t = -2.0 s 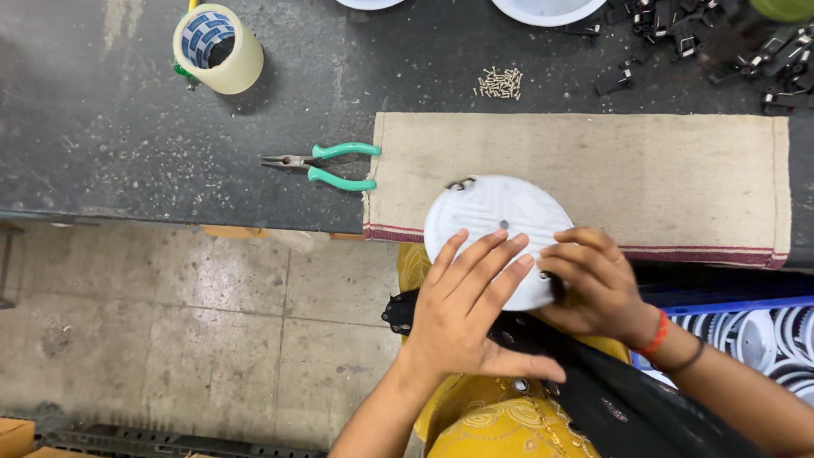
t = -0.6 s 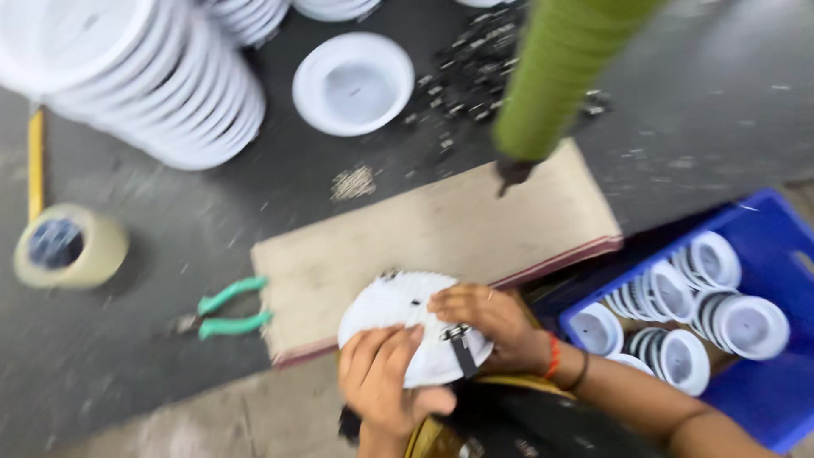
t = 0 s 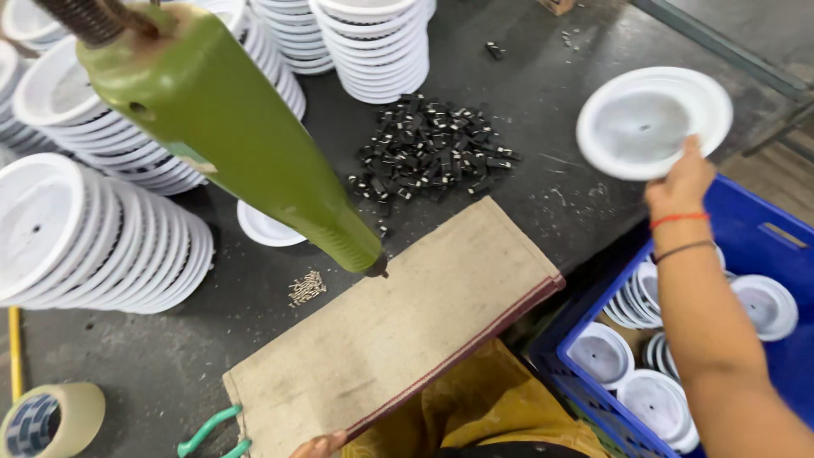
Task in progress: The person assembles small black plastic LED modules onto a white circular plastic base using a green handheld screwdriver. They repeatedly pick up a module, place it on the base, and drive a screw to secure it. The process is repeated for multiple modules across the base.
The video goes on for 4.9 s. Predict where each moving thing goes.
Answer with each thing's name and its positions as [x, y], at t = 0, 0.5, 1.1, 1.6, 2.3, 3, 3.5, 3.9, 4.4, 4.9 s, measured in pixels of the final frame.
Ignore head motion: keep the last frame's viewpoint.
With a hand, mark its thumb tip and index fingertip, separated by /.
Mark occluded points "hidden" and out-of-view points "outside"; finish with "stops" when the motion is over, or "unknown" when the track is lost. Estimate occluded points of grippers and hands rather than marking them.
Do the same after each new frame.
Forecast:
white round plastic base: [654, 123] [334, 5] [334, 5] hidden hidden hidden hidden hidden hidden hidden
white round plastic base: [267, 224] [267, 224] [295, 192] [292, 319] [363, 357] [342, 362] [340, 360] [343, 360] [343, 356] [345, 352]
green electric screwdriver: [235, 134] [235, 134] [235, 134] [235, 134] [381, 183] [421, 271] [415, 295] [396, 320] [381, 339] [353, 247]
left hand: [340, 441]/[341, 418] [259, 372]/[238, 359] [304, 229]/[302, 223] [246, 278]/[258, 272] [422, 349]/[344, 321] [413, 369]/[337, 349] [408, 367]/[336, 349] [407, 369]/[336, 347] [398, 365]/[340, 345] [408, 360]/[341, 340]
right hand: [695, 131]/[679, 120] [536, 192]/[532, 192] [532, 195]/[531, 197] [528, 178]/[527, 182] [309, 266]/[313, 239] [373, 334]/[377, 316] [373, 339]/[377, 321] [375, 347]/[381, 328] [365, 370]/[366, 350] [366, 337]/[363, 297]

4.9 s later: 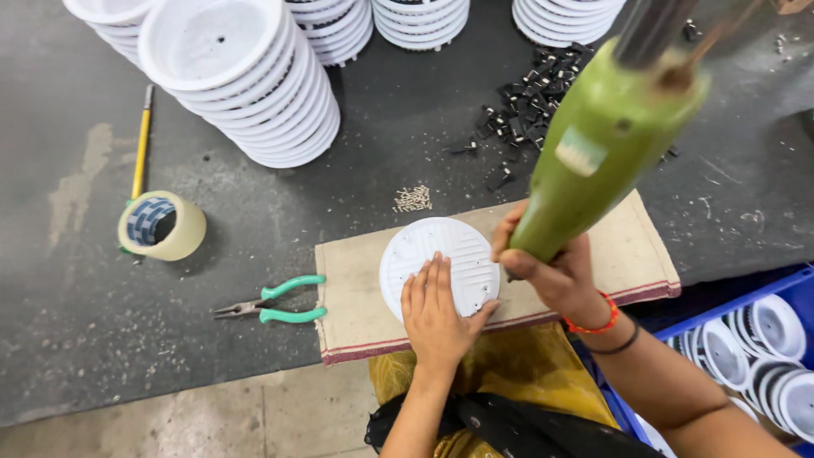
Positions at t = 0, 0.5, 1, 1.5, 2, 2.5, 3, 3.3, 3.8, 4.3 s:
green electric screwdriver: [591, 146] [536, 136] stops
small black clip module: [500, 177] [500, 177] [507, 173] [470, 326] [467, 327] [466, 327] [477, 335] [486, 356] [485, 327] [475, 306]
left hand: [496, 301]/[443, 258] [489, 306]/[443, 255] [484, 305]/[442, 260] [464, 336]/[458, 322] [457, 336]/[453, 326] [452, 333]/[453, 331] [454, 335]/[467, 328] [475, 367]/[476, 346] [468, 331]/[447, 308] [468, 300]/[445, 266]
right hand: [506, 255]/[510, 218] [573, 157]/[545, 167] [499, 186]/[516, 176] [473, 334]/[471, 317] [483, 328]/[478, 317] [478, 325]/[472, 325] [492, 340]/[490, 346] [497, 359]/[498, 362] [484, 342]/[486, 329] [472, 321]/[491, 314]

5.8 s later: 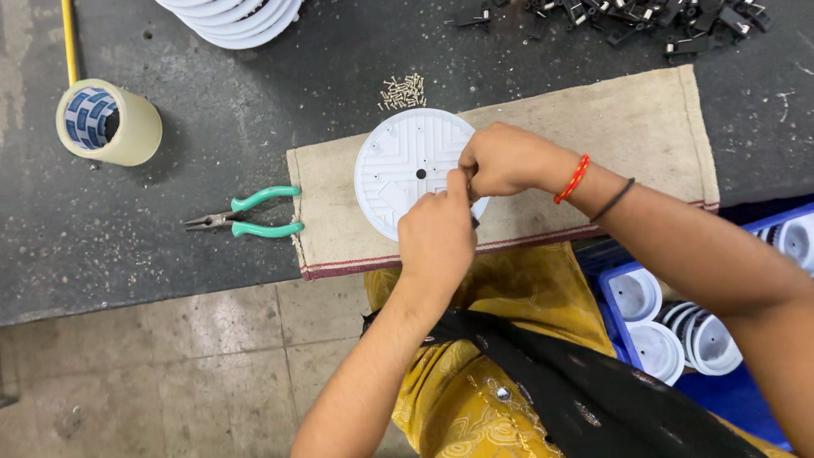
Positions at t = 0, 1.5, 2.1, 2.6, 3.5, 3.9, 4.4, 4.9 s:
green electric screwdriver: outside outside outside outside [584, 81] [506, 181] [513, 163] [503, 175]
left hand: [459, 214]/[456, 188] [467, 221]/[455, 210] [459, 220]/[450, 209] [457, 223]/[451, 210] [467, 221]/[457, 206] stops
right hand: [473, 194]/[477, 183] [434, 97]/[437, 93] [474, 155]/[469, 144] [486, 215]/[481, 207] [625, 12]/outside [510, 169]/[538, 143] [503, 168]/[532, 143] [515, 167]/[543, 142]

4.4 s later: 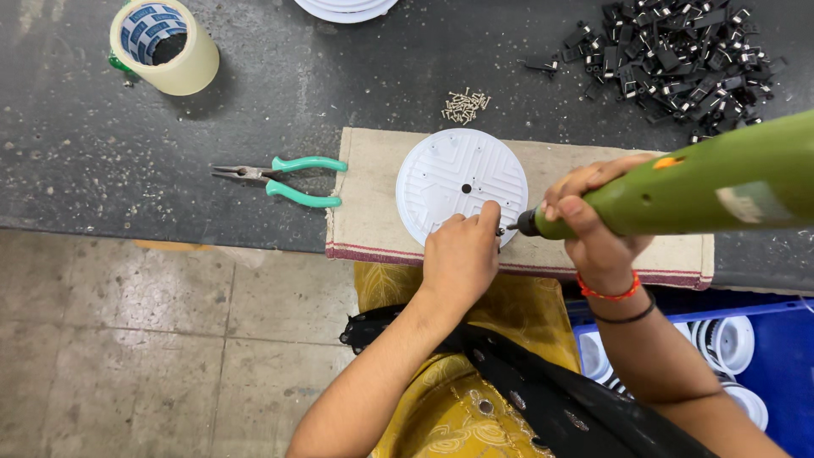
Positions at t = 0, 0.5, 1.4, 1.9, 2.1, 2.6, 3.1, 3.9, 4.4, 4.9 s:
green electric screwdriver: [693, 188] [690, 198] [690, 189] [732, 118] [776, 110] outside stops
left hand: [495, 242]/[488, 226] [494, 241]/[487, 225] [498, 241]/[489, 227] [446, 229]/[439, 219] [447, 220]/[433, 207] [461, 228]/[437, 197] [457, 228]/[435, 205] [476, 239]/[437, 205] [466, 223]/[438, 204] [459, 215]/[440, 201]
right hand: [566, 200]/[599, 184] [582, 202]/[613, 185] [541, 213]/[575, 193] [602, 168]/[611, 142] [683, 183]/[647, 128] [534, 91]/[524, 92] [488, 100]/[489, 93] [489, 98]/[488, 88] [492, 106]/[495, 97] [491, 242]/[492, 229]

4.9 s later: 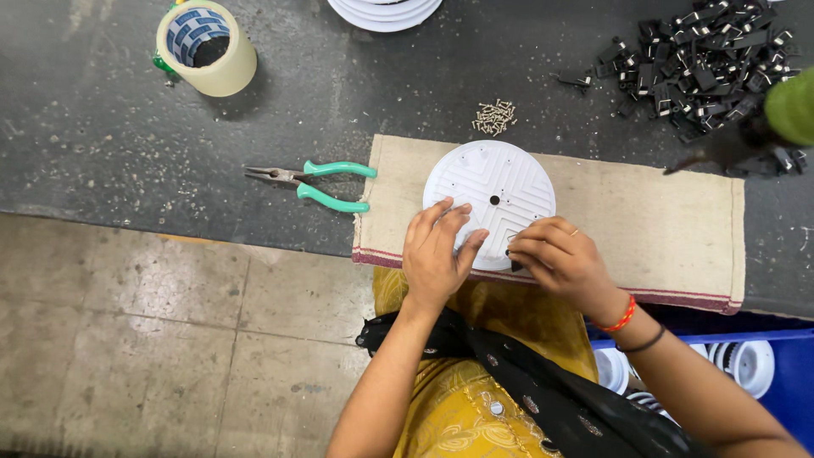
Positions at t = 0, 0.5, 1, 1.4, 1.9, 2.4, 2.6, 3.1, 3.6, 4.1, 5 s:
white round plastic base: [490, 205] [489, 206] [489, 203] [489, 199] [493, 197] [491, 198] [491, 198] [491, 195] [491, 196] [504, 223] [517, 234]
green electric screwdriver: [778, 117] [778, 117] [778, 117] [778, 117] [718, 197] [688, 222] [689, 228] [687, 225] [695, 232] outside outside
small black clip module: [515, 262] [515, 262] [515, 262] [515, 262] [515, 262] [515, 262] [515, 262] [515, 262] [515, 262] [515, 262] [543, 276]
left hand: [484, 230]/[465, 215] [483, 230]/[465, 216] [510, 279]/[483, 219] [504, 258]/[488, 216] [508, 255]/[492, 216] [509, 255]/[492, 215] [509, 255]/[492, 216] [508, 253]/[491, 214] [509, 253]/[492, 214] [521, 304]/[516, 250] [562, 326]/[528, 243]
right hand: [514, 258]/[516, 245] [512, 258]/[513, 249] [518, 264]/[512, 249] [731, 169]/[768, 149] [634, 203]/[650, 187] [597, 230]/[607, 212] [595, 235]/[606, 213] [566, 223]/[591, 210] [545, 227]/[574, 214] [692, 175]/[728, 127] [547, 302]/[554, 256]

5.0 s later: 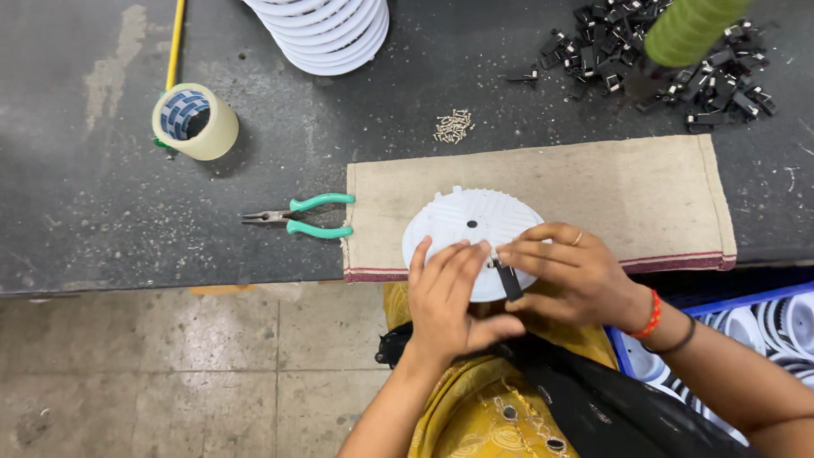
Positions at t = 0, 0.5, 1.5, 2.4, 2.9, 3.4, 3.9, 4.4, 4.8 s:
white round plastic base: [473, 243] [473, 239] [457, 228] [451, 216] [452, 211] [449, 211] [455, 206] [454, 219] [455, 219]
green electric screwdriver: [689, 28] [689, 28] outside [684, 122] [641, 163] [616, 160] [631, 166] [557, 197] [562, 184]
small black clip module: [507, 277] [412, 173] stops
left hand: [523, 322]/[483, 250] [453, 288]/[453, 228] [519, 234]/[460, 203] [489, 286]/[474, 203] [523, 247]/[478, 203] [516, 244]/[476, 206] [506, 251]/[470, 202] [507, 257]/[467, 225] [512, 260]/[465, 226]
right hand: [517, 301]/[511, 258] [507, 253]/[502, 219] [770, 44]/outside [559, 176]/[571, 152] [525, 198]/[546, 175] [511, 200]/[531, 177] [518, 210]/[535, 195] [516, 202]/[528, 202] [551, 167]/[558, 173]

